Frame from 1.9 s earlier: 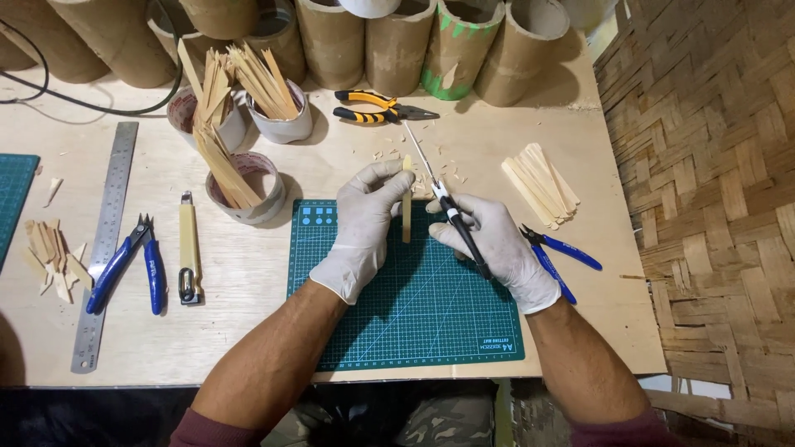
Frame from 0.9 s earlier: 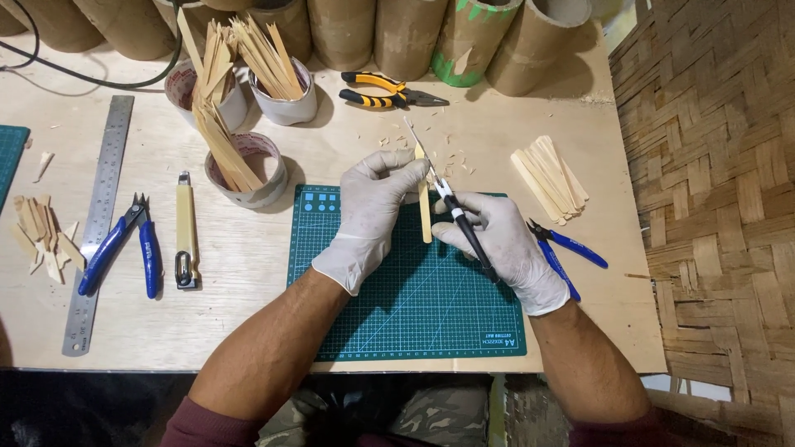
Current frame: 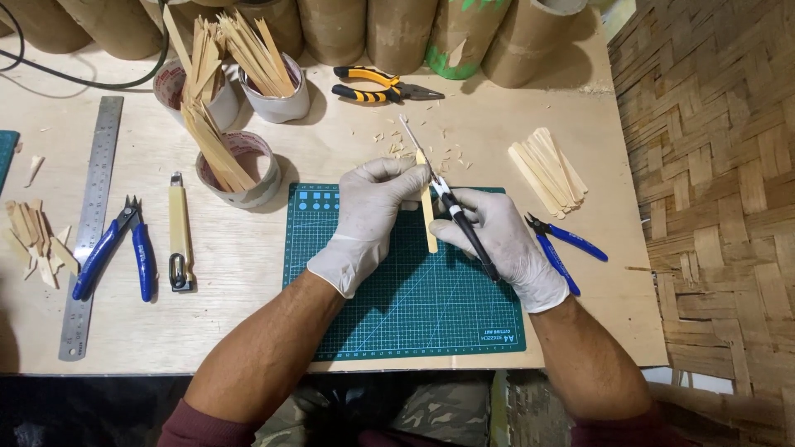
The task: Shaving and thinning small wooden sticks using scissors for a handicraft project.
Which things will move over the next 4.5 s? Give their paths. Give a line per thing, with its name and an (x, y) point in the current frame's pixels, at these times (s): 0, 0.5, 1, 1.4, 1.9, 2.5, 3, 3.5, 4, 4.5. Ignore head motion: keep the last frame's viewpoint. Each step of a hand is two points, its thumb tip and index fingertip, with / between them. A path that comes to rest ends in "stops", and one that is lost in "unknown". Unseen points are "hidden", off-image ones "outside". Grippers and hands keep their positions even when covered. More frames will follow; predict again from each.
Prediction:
black and white scissors: (451, 205) (450, 206) (449, 205) (446, 205) (440, 199) (464, 169) (473, 164) (465, 162) (449, 183) (441, 212)
flat wooden craft stick: (426, 204) (426, 204) (426, 207) (425, 207) (423, 205) (416, 177) (424, 159) hidden hidden hidden
left hand: (435, 168)/(424, 168) (433, 169)/(423, 169) (434, 175)/(422, 173) (432, 174)/(421, 173) (427, 173)/(418, 177) (425, 163)/(413, 140) (422, 172)/(420, 160) (250, 93)/(245, 81) (229, 141)/(215, 130) (348, 235)/(360, 227)
right hand: (430, 228)/(430, 211) (430, 229)/(432, 216) (431, 231)/(430, 218) (426, 225)/(433, 221) (422, 227)/(431, 225) (449, 191)/(459, 170) (464, 187)/(466, 162) (461, 192)/(461, 170) (447, 212)/(448, 184) (445, 239)/(440, 209)

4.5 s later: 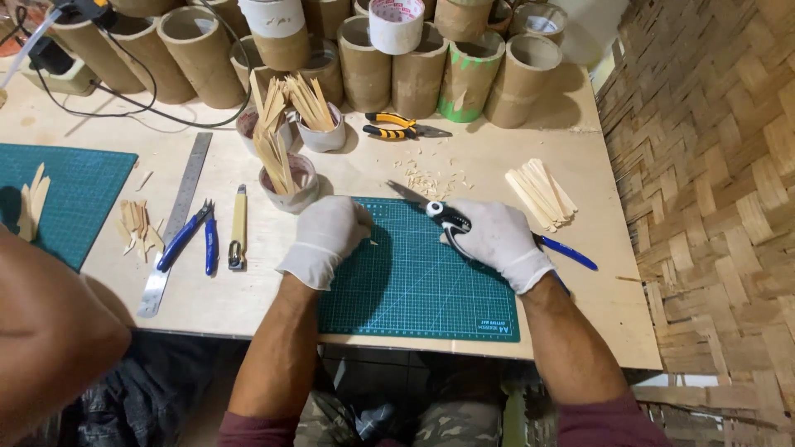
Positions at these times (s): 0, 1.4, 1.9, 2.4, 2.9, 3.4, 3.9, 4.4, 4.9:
black and white scissors: (442, 214) (439, 272) (439, 272) (439, 272) (439, 272) (436, 269) (450, 279) (472, 256) (454, 219)
flat wooden craft stick: hidden hidden (559, 194) (555, 180) (435, 221) (402, 205) (394, 177) (413, 227) (406, 220)
left hand: (367, 230)/(377, 225) (409, 200)/(420, 184) (395, 200)/(408, 168) (403, 191)/(412, 170) (434, 214)/(431, 184) (404, 183)/(399, 173) (395, 178)/(403, 175) (416, 206)/(415, 195) (410, 197)/(411, 190)
right hand: (443, 231)/(441, 211) (570, 212)/(576, 202) (558, 212)/(559, 213) (565, 210)/(556, 214) (443, 247)/(440, 239) (442, 308)/(449, 276) (444, 321)/(463, 274) (466, 271)/(460, 264) (428, 242)/(436, 216)

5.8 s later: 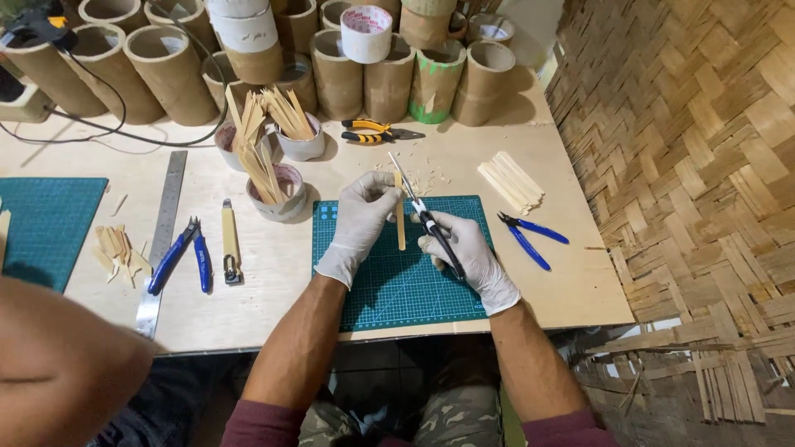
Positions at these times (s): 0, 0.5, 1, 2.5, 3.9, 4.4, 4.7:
black and white scissors: (426, 220) (426, 219) (426, 220) (427, 223) (427, 224) (428, 222) (440, 199)
flat wooden craft stick: (400, 212) (401, 214) (402, 214) (407, 230) (410, 234) (407, 229) (394, 208)
left hand: (404, 192)/(402, 184) (403, 192)/(401, 185) (404, 192)/(402, 186) (408, 194)/(407, 198) (410, 201)/(408, 207) (408, 194)/(406, 199) (393, 180)/(393, 181)
right hand: (416, 244)/(417, 218) (418, 242)/(420, 217) (418, 243)/(419, 216) (417, 242)/(414, 228) (416, 244)/(415, 233) (414, 240)/(417, 229) (427, 218)/(427, 205)

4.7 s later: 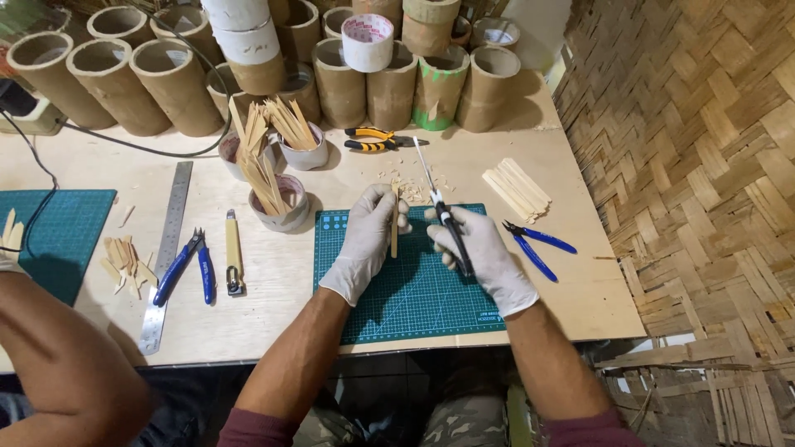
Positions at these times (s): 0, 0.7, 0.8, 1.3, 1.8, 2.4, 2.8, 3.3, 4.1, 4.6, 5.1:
black and white scissors: (442, 211) (420, 218) (418, 220) (415, 219) (417, 220) (421, 219) (422, 221) (419, 224) (419, 214) (424, 204) (424, 206)
left hand: (394, 193)/(394, 194) (395, 189)/(388, 188) (397, 190)/(390, 188) (399, 191)/(391, 188) (399, 193)/(394, 191) (406, 202)/(401, 203) (407, 203)/(402, 206) (406, 203)/(399, 210) (402, 204)/(395, 206) (401, 193)/(397, 186) (396, 195)/(395, 188)
right hand: (427, 232)/(429, 218) (408, 244)/(407, 224) (408, 242)/(407, 223) (405, 241)/(404, 225) (406, 241)/(404, 224) (410, 243)/(407, 229) (411, 245)/(409, 235) (406, 242)/(407, 235) (407, 231)/(409, 236) (409, 222)/(416, 212) (406, 222)/(414, 209)

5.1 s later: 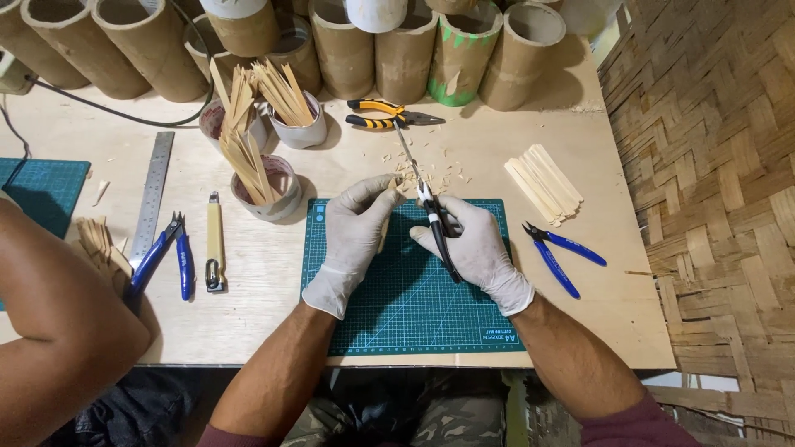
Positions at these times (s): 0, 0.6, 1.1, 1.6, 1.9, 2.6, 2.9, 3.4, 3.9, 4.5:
black and white scissors: (430, 207) (430, 208) (424, 217) (420, 219) (420, 219) (419, 221) (421, 222) (421, 221) (422, 219) (425, 214)
left hand: (398, 191)/(397, 182) (396, 189)/(388, 170) (399, 179)/(396, 176) (396, 184)/(390, 180) (396, 184)/(390, 179) (404, 186)/(397, 183) (402, 186)/(395, 185) (403, 189)/(396, 185) (398, 187)/(394, 186) (391, 186)/(384, 173)
right hand: (407, 226)/(419, 209) (413, 235)/(415, 213) (410, 246)/(410, 220) (406, 249)/(406, 227) (406, 249)/(406, 222) (404, 248)/(404, 224) (406, 249)/(405, 231) (406, 249)/(408, 232) (402, 242)/(408, 224) (407, 240)/(409, 218)

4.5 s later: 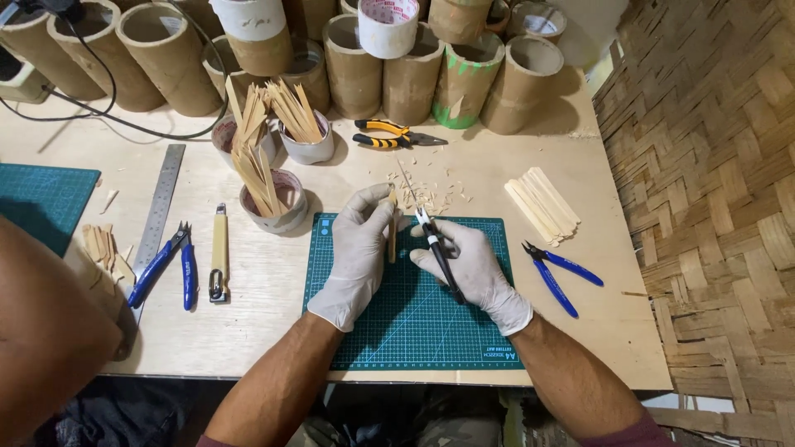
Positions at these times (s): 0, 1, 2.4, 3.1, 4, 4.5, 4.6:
black and white scissors: (429, 231) (423, 236) (441, 223) (450, 210) (448, 214) (519, 178) (535, 179)
left hand: (396, 202)/(390, 190) (397, 205)/(394, 190) (397, 203)/(389, 189) (288, 176)/(282, 161) (288, 170)/(262, 182) (453, 223)/(447, 195) (443, 213)/(442, 181)
right hand: (410, 255)/(412, 234) (409, 262)/(409, 240) (419, 244)/(421, 231) (430, 228)/(439, 205) (425, 232)/(442, 227) (514, 188)/(522, 172) (528, 190)/(536, 177)

